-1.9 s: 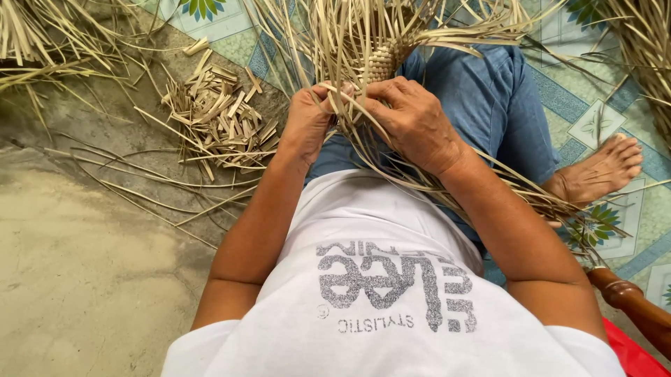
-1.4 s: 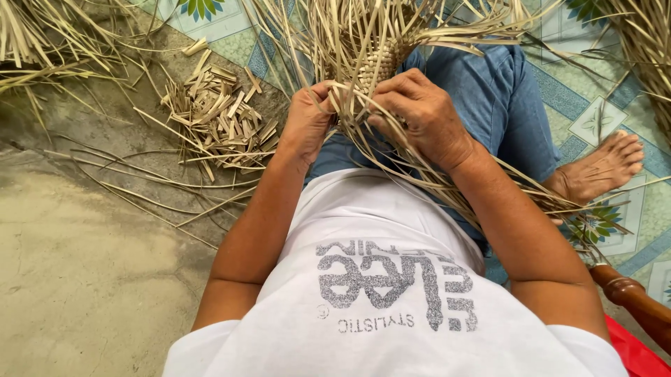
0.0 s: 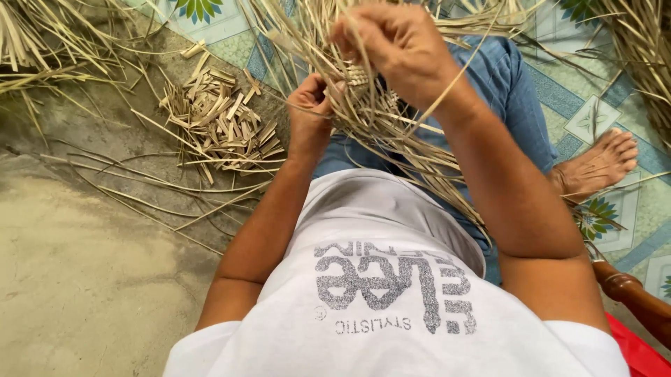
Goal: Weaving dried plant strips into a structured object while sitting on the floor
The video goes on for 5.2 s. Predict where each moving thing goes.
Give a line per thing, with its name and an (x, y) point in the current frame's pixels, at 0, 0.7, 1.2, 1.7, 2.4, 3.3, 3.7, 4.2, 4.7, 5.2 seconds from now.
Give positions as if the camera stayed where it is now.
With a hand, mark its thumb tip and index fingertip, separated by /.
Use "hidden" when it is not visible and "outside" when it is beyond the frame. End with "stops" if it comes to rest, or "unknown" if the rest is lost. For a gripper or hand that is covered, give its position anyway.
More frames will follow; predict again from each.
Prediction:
partly woven straw basket with loose strip ends: (359, 69) (364, 55) (368, 56) (368, 56) (365, 58) (369, 61) (372, 55) (371, 58) stops
left hand: (344, 89)/(342, 82) (343, 82)/(341, 80) (349, 80)/(350, 90) (355, 84)/(349, 90) (350, 91)/(346, 82) (358, 93)/(353, 86) (351, 92)/(348, 86) (348, 89)/(345, 88) (357, 95)/(351, 92) (356, 97)/(351, 86)
right hand: (346, 25)/(331, 41) (353, 110)/(350, 115) (346, 146)/(349, 152) (370, 108)/(366, 116) (381, 74)/(380, 70) (402, 16)/(405, 29) (354, 128)/(342, 101) (325, 129)/(330, 113) (649, 24)/(624, 9) (379, 119)/(371, 109)

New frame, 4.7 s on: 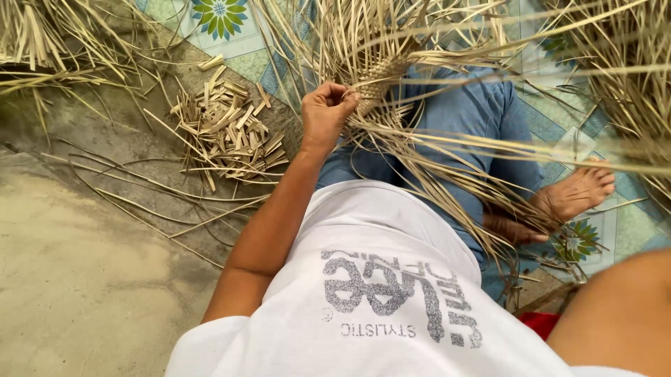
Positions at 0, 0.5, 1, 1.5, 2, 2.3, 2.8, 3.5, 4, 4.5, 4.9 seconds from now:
partly woven straw basket with loose strip ends: (375, 69) (374, 67) (364, 78) (371, 61) (371, 68) stops
left hand: (360, 99)/(354, 96) (360, 101)/(355, 90) (348, 98)/(346, 97) (353, 96)/(354, 92) (349, 91)/(353, 90) (351, 91)/(353, 89) (350, 90)/(354, 90) (356, 93)/(352, 88) (360, 93)/(358, 89) (356, 91)/(356, 85) (362, 94)/(360, 85)
right hand: (635, 45)/(613, 30) (382, 121)/(374, 112) (349, 11)/(365, 36) (363, 84)/(360, 76) (393, 78)/(407, 47) (391, 71)/(380, 60) (371, 89)/(368, 82) (368, 81)/(357, 76) (356, 77)/(352, 75) (384, 65)/(381, 58) (384, 52)/(384, 53)

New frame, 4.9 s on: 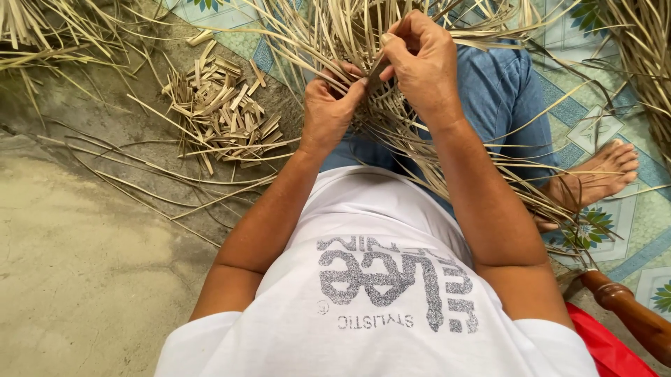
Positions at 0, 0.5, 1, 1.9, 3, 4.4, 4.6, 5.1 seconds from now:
partly woven straw basket with loose strip ends: (373, 57) (384, 52) (373, 52) (379, 51) (379, 46) stops
right hand: (386, 40)/(386, 41) (276, 57)/(271, 59) (357, 39)/(366, 41) (387, 71)/(386, 70) (368, 71)/(366, 68) (361, 70)/(357, 61) (356, 81)/(359, 65) (358, 64)/(356, 62)

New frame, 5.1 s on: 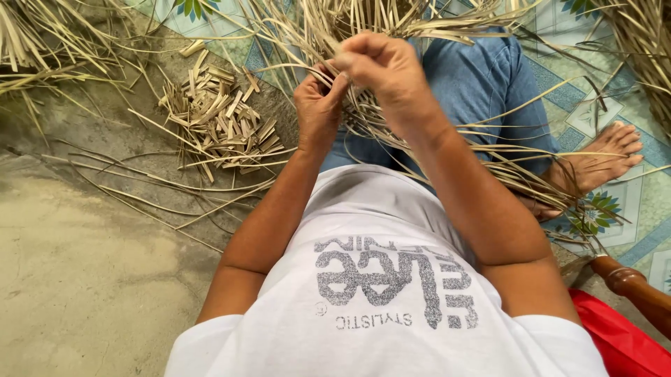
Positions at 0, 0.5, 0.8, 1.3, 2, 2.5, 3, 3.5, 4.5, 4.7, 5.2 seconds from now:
partly woven straw basket with loose strip ends: (363, 46) (369, 56) (367, 55) (359, 50) (354, 50) (355, 50) (361, 49) (364, 64) (372, 47) (376, 48) (360, 51)
left hand: (344, 77)/(342, 72) (346, 84)/(347, 92) (341, 89)/(345, 91) (333, 78)/(338, 77) (332, 77)/(336, 70) (339, 90)/(340, 86) (340, 90)/(343, 74) (357, 92)/(359, 82) (359, 88)/(359, 86) (359, 87)/(359, 88) (333, 90)/(334, 71)
right hand: (338, 67)/(336, 65) (148, 304)/(140, 319) (176, 258)/(161, 255) (362, 66)/(349, 58) (352, 53)/(351, 54) (359, 56)/(353, 53) (350, 62)/(341, 56) outside/(333, 12) (310, 92)/(318, 91) (302, 106)/(312, 103) (366, 30)/(360, 29)

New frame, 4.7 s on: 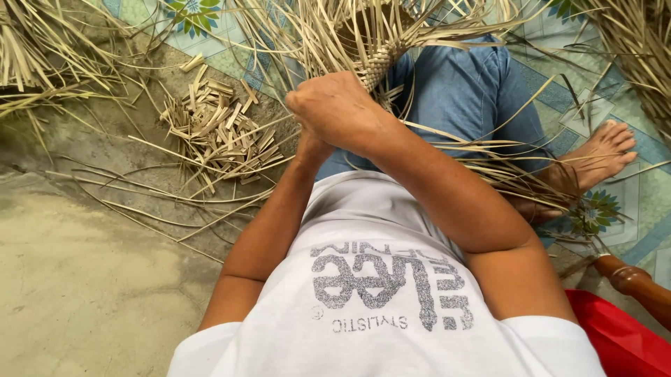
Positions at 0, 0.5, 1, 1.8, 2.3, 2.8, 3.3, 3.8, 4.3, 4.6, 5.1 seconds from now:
partly woven straw basket with loose strip ends: (371, 57) (355, 59) (363, 52) (362, 61) (364, 50) (357, 73) (347, 66) (351, 67) (353, 58) stops
left hand: (355, 94)/(355, 96) (329, 98)/(330, 80) (322, 111)/(313, 97) (332, 107)/(334, 108) (330, 106)/(333, 101) (336, 107)/(341, 104) (329, 109)/(334, 100) (331, 109)/(336, 100) (341, 103)/(341, 98) (335, 102)/(333, 91) (335, 101)/(336, 94)
right hand: (300, 113)/(309, 110) (360, 40)/(355, 39) (304, 96)/(309, 95) (359, 103)/(354, 98) (338, 113)/(331, 104) (403, 111)/(398, 79) (338, 98)/(337, 89) (345, 98)/(339, 88) (338, 82)/(334, 82) (337, 89)/(336, 80) (343, 102)/(339, 99)

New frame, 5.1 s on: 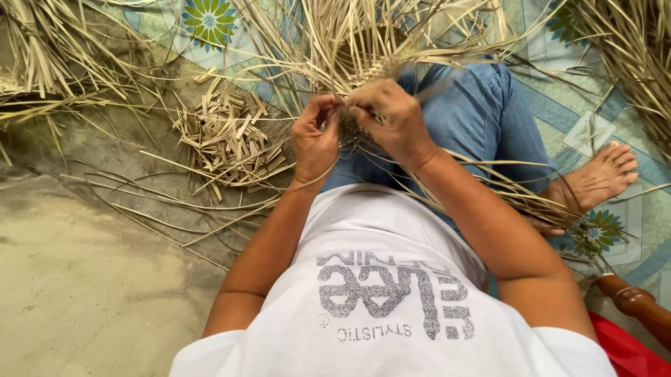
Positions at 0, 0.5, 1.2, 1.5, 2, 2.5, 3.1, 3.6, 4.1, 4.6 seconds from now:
partly woven straw basket with loose strip ends: (365, 69) (369, 75) (367, 69) (364, 64) (361, 64) (359, 63) (360, 66) (367, 63) (360, 69) (339, 60)
left hand: (343, 108)/(345, 102) (346, 111)/(348, 111) (348, 113)/(347, 103) (347, 107)/(350, 112) (348, 100)/(345, 91) (347, 102)/(344, 97) (355, 103)/(358, 97) (351, 96)/(349, 99) (347, 94)/(346, 92) (309, 82)/(311, 79)
right hand: (352, 110)/(348, 106) (359, 119)/(348, 121) (352, 116)/(349, 110) (347, 100)/(339, 96) (354, 88)/(350, 81) (351, 90)/(346, 88) (348, 75)/(341, 71) (364, 121)/(358, 115) (327, 54)/(314, 43) (367, 77)/(366, 67)

